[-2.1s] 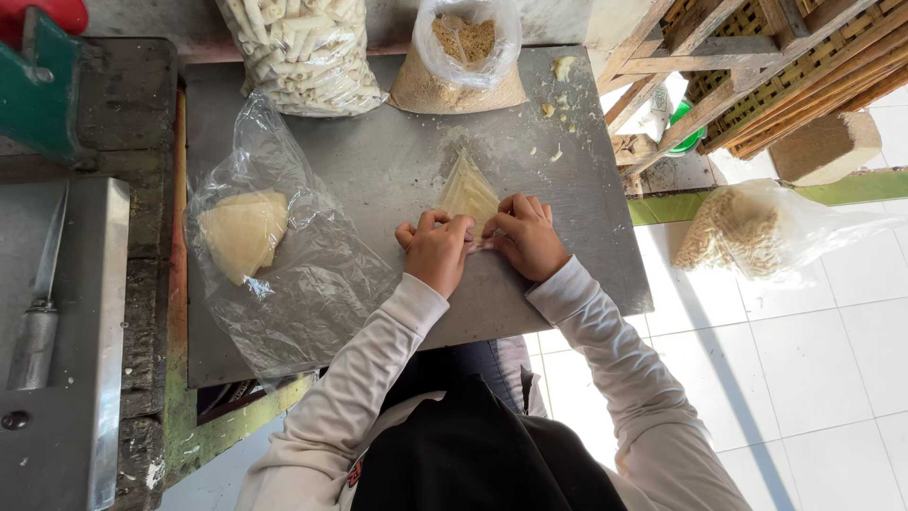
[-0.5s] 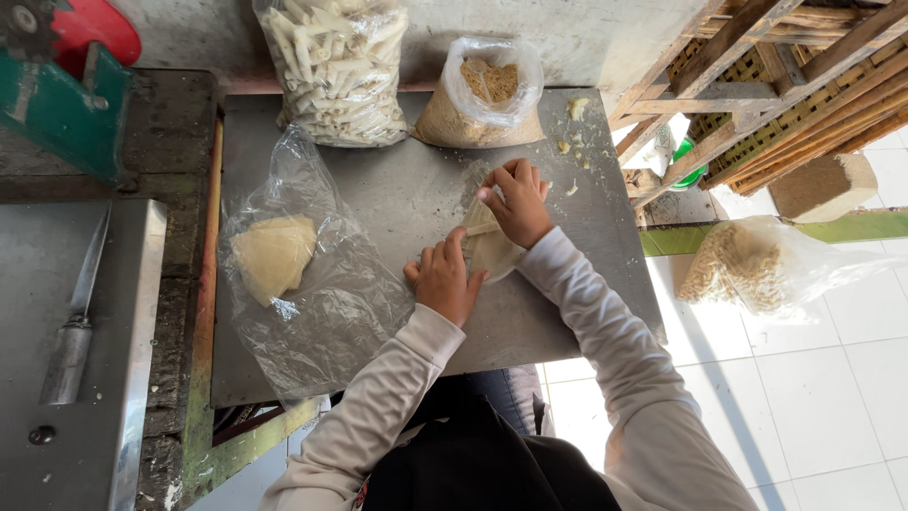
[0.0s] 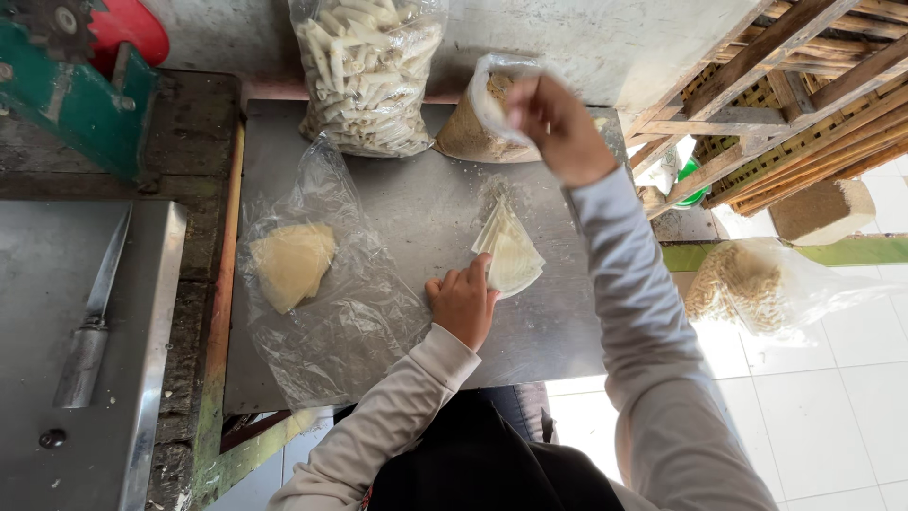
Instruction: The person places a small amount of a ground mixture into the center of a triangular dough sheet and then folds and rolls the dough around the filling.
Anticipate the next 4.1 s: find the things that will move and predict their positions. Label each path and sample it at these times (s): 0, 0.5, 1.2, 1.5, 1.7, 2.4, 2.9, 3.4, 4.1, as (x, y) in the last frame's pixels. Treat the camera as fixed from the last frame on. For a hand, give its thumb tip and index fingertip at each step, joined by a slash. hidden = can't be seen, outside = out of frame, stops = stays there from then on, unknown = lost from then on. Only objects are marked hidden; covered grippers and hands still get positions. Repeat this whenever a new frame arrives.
clear plastic spoon: hidden hidden (511, 91) (509, 78) (503, 77) (543, 110) (573, 164) (517, 284) (527, 294)
triangular dough sheet: (516, 114) (565, 4) hidden hidden hidden hidden hidden hidden hidden
triangular dough sheet: (511, 255) (511, 255) (511, 255) (511, 255) (511, 255) (512, 261) (515, 263) (507, 287) (503, 296)
left hand: (500, 293)/(488, 258) (492, 284)/(491, 258) (498, 292)/(493, 255) (495, 290)/(494, 256) (494, 292)/(491, 256) (495, 293)/(485, 256) (497, 293)/(481, 256) (480, 306)/(468, 268) (480, 307)/(465, 274)
right hand: (515, 116)/(512, 114) (557, 27)/(570, 26) (525, 98)/(531, 100) (516, 45)/(517, 51) (510, 42)/(509, 50) (591, 85)/(574, 90) (639, 159)/(621, 162) (569, 263)/(553, 268) (588, 281)/(577, 281)

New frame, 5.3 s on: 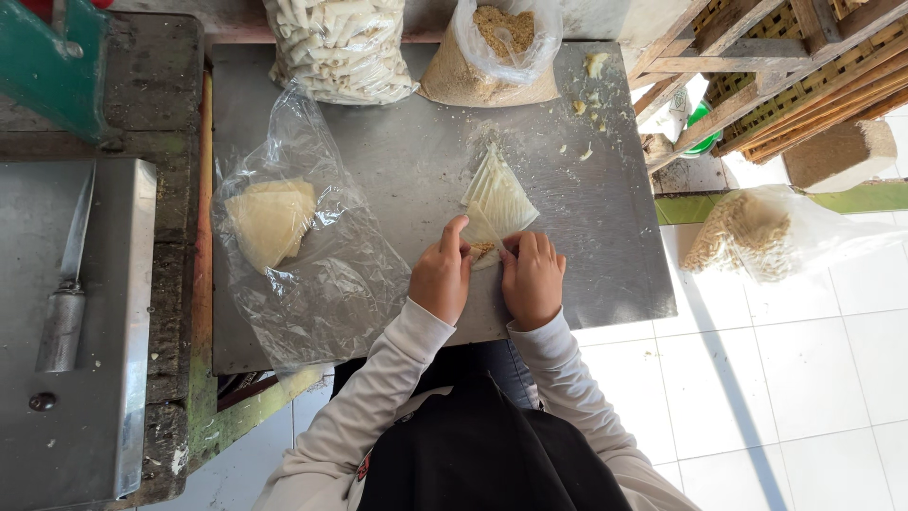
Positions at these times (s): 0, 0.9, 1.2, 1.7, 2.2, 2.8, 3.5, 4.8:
left hand: (471, 258)/(464, 219) (469, 269)/(476, 233) (472, 263)/(474, 237) (470, 258)/(471, 235) (470, 259)/(467, 240) (469, 255)/(468, 242) (472, 262)/(469, 246) (473, 219)/(462, 186)
right hand: (505, 252)/(510, 245) (486, 269)/(479, 251) (485, 263)/(478, 252) (483, 260)/(484, 247) (483, 263)/(484, 252) stops

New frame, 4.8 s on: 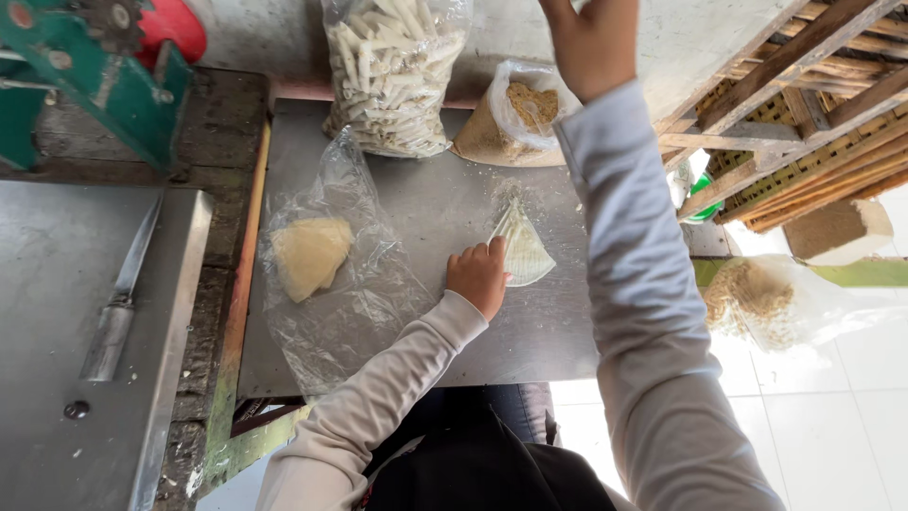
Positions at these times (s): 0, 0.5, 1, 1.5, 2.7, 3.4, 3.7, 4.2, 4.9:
clear plastic spoon: hidden (550, 130) (554, 110) (561, 108) (580, 204) (538, 272) (601, 207) (577, 171) (543, 119)
left hand: (508, 274)/(500, 243) (513, 274)/(507, 237) (519, 284)/(517, 254) (517, 278)/(518, 250) (514, 285)/(517, 253) (499, 278)/(493, 242) (506, 270)/(500, 242) (512, 280)/(513, 245) (520, 286)/(527, 253)

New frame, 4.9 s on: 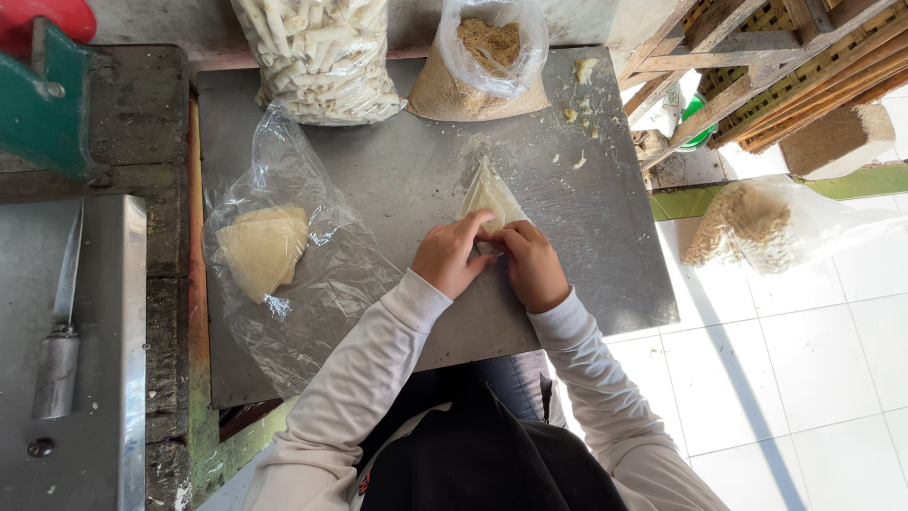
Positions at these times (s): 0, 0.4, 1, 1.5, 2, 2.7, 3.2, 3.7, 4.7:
triangular dough sheet: (490, 227) (487, 229) (488, 222) (486, 217) (481, 210) (465, 194) (476, 110) hidden hidden
left hand: (487, 253)/(490, 217) (488, 249)/(487, 228) (479, 239)/(480, 225) (479, 232)/(477, 217) (477, 220)/(473, 207) (470, 234)/(446, 185) (466, 232)/(453, 190) (453, 222)/(454, 190) (463, 229)/(461, 192)
right hand: (502, 245)/(491, 235) (494, 244)/(491, 234) (496, 238)/(495, 225) (490, 230)/(494, 221) (486, 220)/(492, 212) (469, 178)/(476, 163) (474, 109)/(471, 102) unknown

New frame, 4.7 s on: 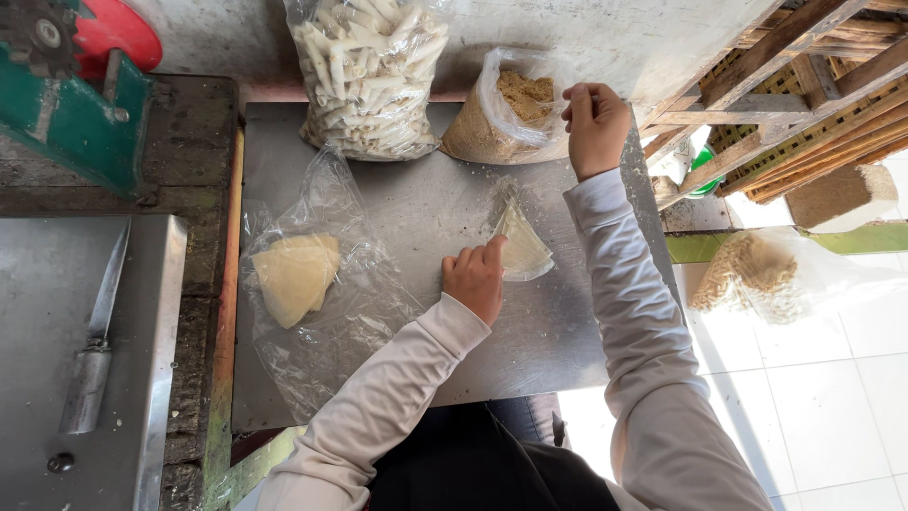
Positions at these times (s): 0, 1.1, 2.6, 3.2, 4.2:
clear plastic spoon: (546, 111) (545, 263) (525, 114) stops
left hand: (500, 272)/(501, 237) (503, 272)/(502, 242) (511, 269)/(523, 249) (510, 264)/(519, 250) (507, 265)/(497, 216)
right hand: (580, 85)/(567, 95) (585, 259)/(575, 259) (527, 274)/(526, 259) (529, 268)/(528, 258) (518, 247)/(520, 240)

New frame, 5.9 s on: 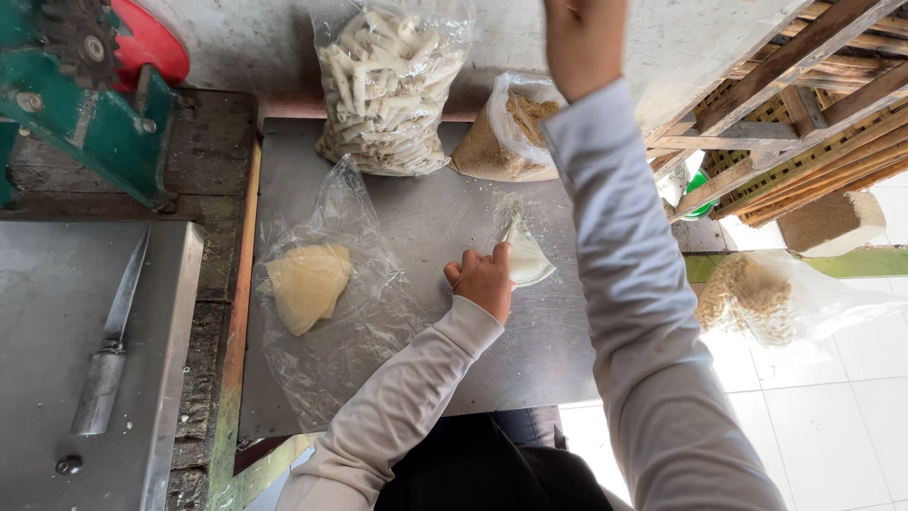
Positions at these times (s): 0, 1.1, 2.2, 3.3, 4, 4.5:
clear plastic spoon: hidden (540, 119) (538, 282) (581, 142) (559, 143) (559, 143)
right hand: outside/(557, 4) (559, 112)/(549, 116) (573, 285)/(563, 282) (610, 140)/(612, 133) (553, 289)/(560, 285) (555, 286)/(556, 274)

